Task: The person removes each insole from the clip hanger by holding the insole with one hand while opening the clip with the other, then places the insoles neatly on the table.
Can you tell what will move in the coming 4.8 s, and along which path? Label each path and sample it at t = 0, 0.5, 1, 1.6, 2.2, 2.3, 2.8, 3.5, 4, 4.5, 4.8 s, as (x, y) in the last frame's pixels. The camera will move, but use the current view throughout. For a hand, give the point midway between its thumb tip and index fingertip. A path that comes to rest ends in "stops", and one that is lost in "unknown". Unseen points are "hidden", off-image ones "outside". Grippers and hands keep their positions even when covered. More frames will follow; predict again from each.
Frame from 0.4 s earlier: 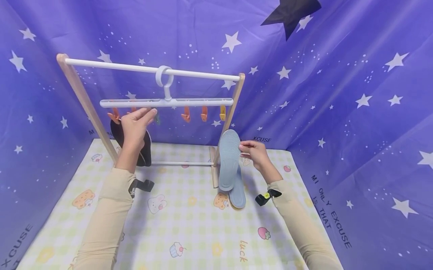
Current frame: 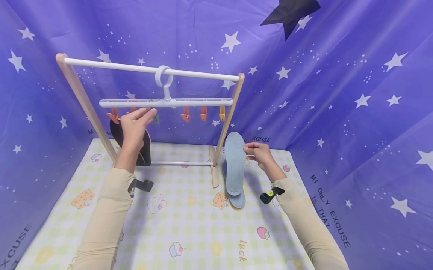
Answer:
light blue insole: (235, 163) (235, 169) (234, 175) (234, 177) (233, 179) stops
right hand: (250, 148) (249, 153) (247, 158) (245, 161) (244, 164) (244, 165) (244, 165) (245, 168) stops

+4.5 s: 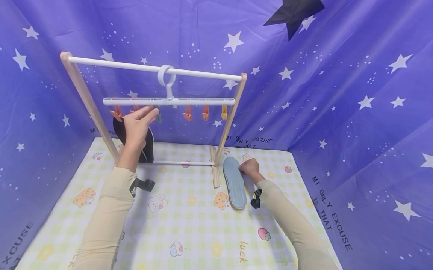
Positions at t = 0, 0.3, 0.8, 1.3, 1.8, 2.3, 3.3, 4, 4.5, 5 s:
left hand: (160, 107) (160, 108) (160, 109) (161, 109) (142, 106) (137, 107) (140, 111) stops
right hand: (247, 170) (247, 171) (247, 171) (244, 162) (231, 145) (230, 126) (175, 131) (159, 133) stops

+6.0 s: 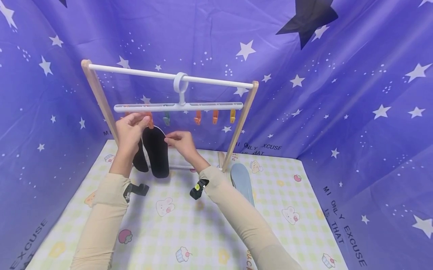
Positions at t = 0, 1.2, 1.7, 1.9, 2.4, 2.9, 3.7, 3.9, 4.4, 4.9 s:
black insole: (156, 151) (157, 151) (158, 151) (159, 151) (160, 151) (163, 151) (181, 151) (187, 152) (204, 153) (217, 154)
right hand: (170, 138) (171, 139) (171, 139) (172, 139) (173, 139) (177, 139) (196, 140) (203, 140) (220, 142) (234, 145)

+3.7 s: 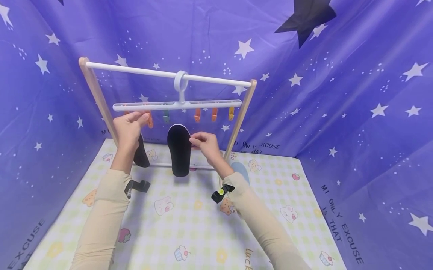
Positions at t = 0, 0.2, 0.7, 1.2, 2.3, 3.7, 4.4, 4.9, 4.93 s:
black insole: (179, 150) (186, 151) (202, 152) (216, 153) (242, 164) (242, 181) stops
right hand: (195, 139) (202, 139) (219, 141) (233, 144) (258, 152) (254, 165) (253, 167) stops

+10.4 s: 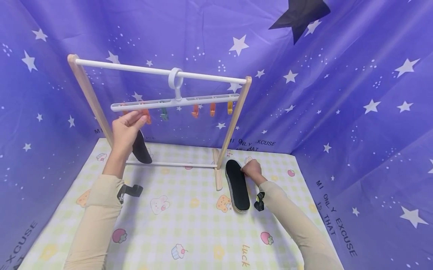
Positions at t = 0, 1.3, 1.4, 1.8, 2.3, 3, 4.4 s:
black insole: (140, 147) (140, 147) (140, 147) (140, 147) (140, 147) (140, 147) (132, 153)
left hand: (150, 114) (118, 110) (123, 113) (130, 119) (126, 117) stops
right hand: (249, 171) (226, 142) (221, 140) (194, 136) (171, 136) (149, 137) (145, 142)

